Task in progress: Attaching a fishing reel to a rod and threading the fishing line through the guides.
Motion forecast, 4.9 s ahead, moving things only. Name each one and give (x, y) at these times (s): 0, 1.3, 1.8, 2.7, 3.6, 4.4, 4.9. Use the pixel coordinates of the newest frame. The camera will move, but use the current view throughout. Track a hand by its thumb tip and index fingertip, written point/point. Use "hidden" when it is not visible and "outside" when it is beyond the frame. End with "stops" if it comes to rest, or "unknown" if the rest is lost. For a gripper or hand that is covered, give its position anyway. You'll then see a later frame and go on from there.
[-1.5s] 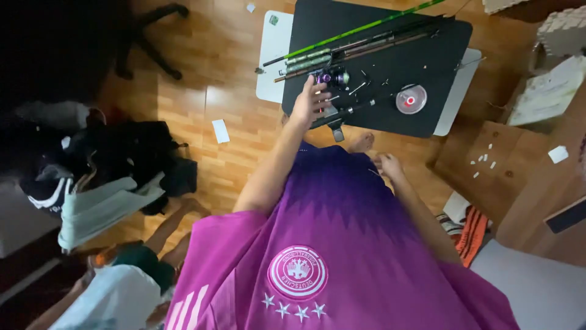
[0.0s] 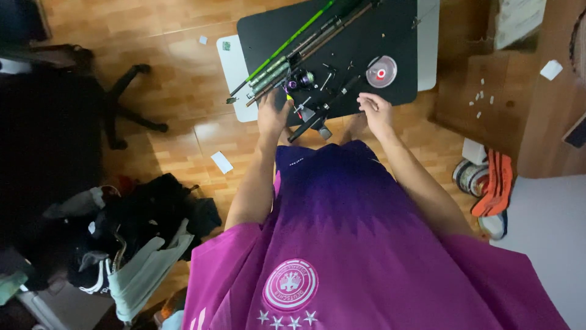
purple and black spinning reel: (299, 82) (297, 98) (285, 89) (288, 85) (296, 70) (298, 85) (305, 77)
black reel crank handle: (332, 71) (332, 71) (332, 71) (347, 62) (344, 66) (345, 59) (368, 28)
left hand: (292, 102)/(277, 88) (293, 112)/(287, 92) (294, 105)/(288, 92) (303, 102)/(303, 97) (301, 82)/(314, 74) (312, 98)/(314, 106) (315, 102)/(318, 101)
right hand: (362, 100)/(361, 93) (388, 162)/(386, 163) (381, 149)/(380, 149) (348, 66)/(352, 61) (345, 71)/(352, 65) (345, 65)/(350, 61) (357, 29)/(362, 19)

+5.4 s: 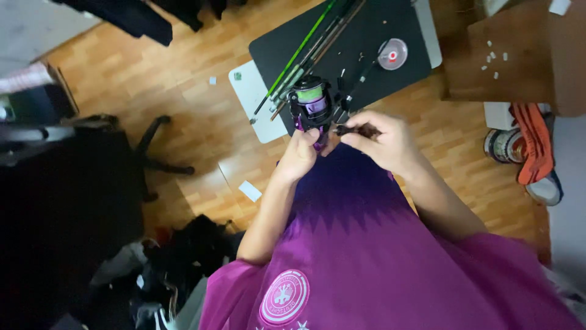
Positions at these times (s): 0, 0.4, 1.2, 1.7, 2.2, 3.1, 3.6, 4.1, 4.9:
purple and black spinning reel: (312, 106) (323, 112) (302, 119) (295, 122) (291, 115) (297, 118) (304, 117) stops
black reel crank handle: (353, 130) (355, 141) (324, 138) (301, 143) (304, 136) (321, 145) (316, 139) (316, 133) (318, 127)
left hand: (316, 129)/(328, 139) (325, 137)/(325, 110) (303, 134)/(325, 124) (288, 139)/(322, 125) (298, 135)/(310, 140) (306, 137)/(319, 143) (307, 141)/(321, 148) (312, 139)/(316, 135) (316, 140)/(311, 122)
right hand: (347, 137)/(350, 127) (345, 142)/(350, 131) (327, 143)/(331, 130) (316, 149)/(324, 141) (309, 143)/(315, 134) (325, 142)/(327, 135) (328, 139)/(326, 126) (335, 133)/(335, 125) (331, 129)/(332, 125)

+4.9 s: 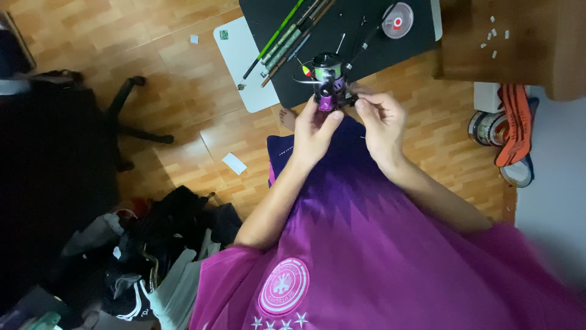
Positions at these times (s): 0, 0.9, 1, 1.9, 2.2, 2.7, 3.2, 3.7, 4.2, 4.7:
purple and black spinning reel: (329, 82) (315, 82) (314, 80) (332, 83) (332, 68) (354, 126) (352, 147) (350, 151) stops
black reel crank handle: (352, 100) (338, 101) (336, 99) (350, 85) hidden hidden hidden hidden hidden hidden
small black reel handle cap: hidden hidden hidden hidden (344, 37) (369, 80) (337, 136) (335, 141) stops
left hand: (340, 113)/(334, 92) (324, 107)/(328, 92) (323, 106)/(328, 95) (340, 101)/(333, 84) (335, 85)/(325, 77) (339, 143)/(338, 114) (337, 162)/(333, 143) stops
right hand: (357, 102)/(358, 97) (347, 106)/(352, 99) (351, 97)/(352, 92) (331, 51)/(335, 43) (346, 32)/(341, 37) (379, 80)/(365, 73) (342, 140)/(336, 132) (341, 144)/(334, 136) (340, 148)/(333, 140) (337, 150)/(340, 141)

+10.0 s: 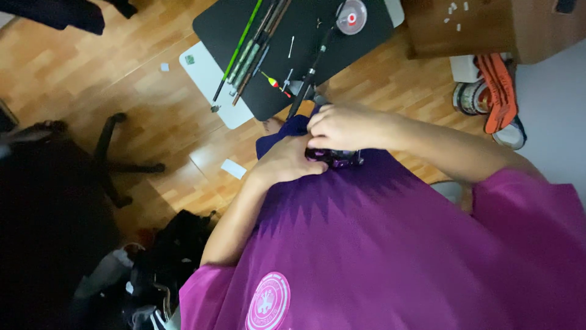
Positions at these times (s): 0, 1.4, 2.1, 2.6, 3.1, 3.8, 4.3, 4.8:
right hand: (313, 149)/(322, 142) (314, 148)/(313, 136) (318, 149)/(319, 141) (310, 153)/(322, 141) (315, 157)/(318, 148) (311, 151)/(318, 142) (319, 155)/(314, 150) (315, 158)/(309, 152)

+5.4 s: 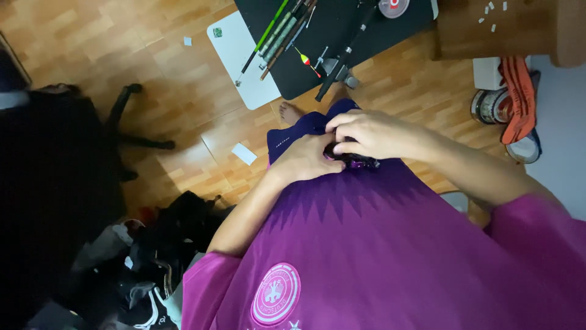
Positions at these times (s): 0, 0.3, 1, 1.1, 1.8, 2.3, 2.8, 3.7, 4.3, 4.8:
right hand: (337, 153)/(340, 146) (342, 150)/(338, 142) (337, 148)/(339, 138) (340, 152)/(338, 144) (338, 142)/(335, 138) (337, 146)/(337, 141) (337, 143)/(337, 139) (344, 143)/(340, 139) (340, 147)/(343, 140) (335, 148)/(346, 142)

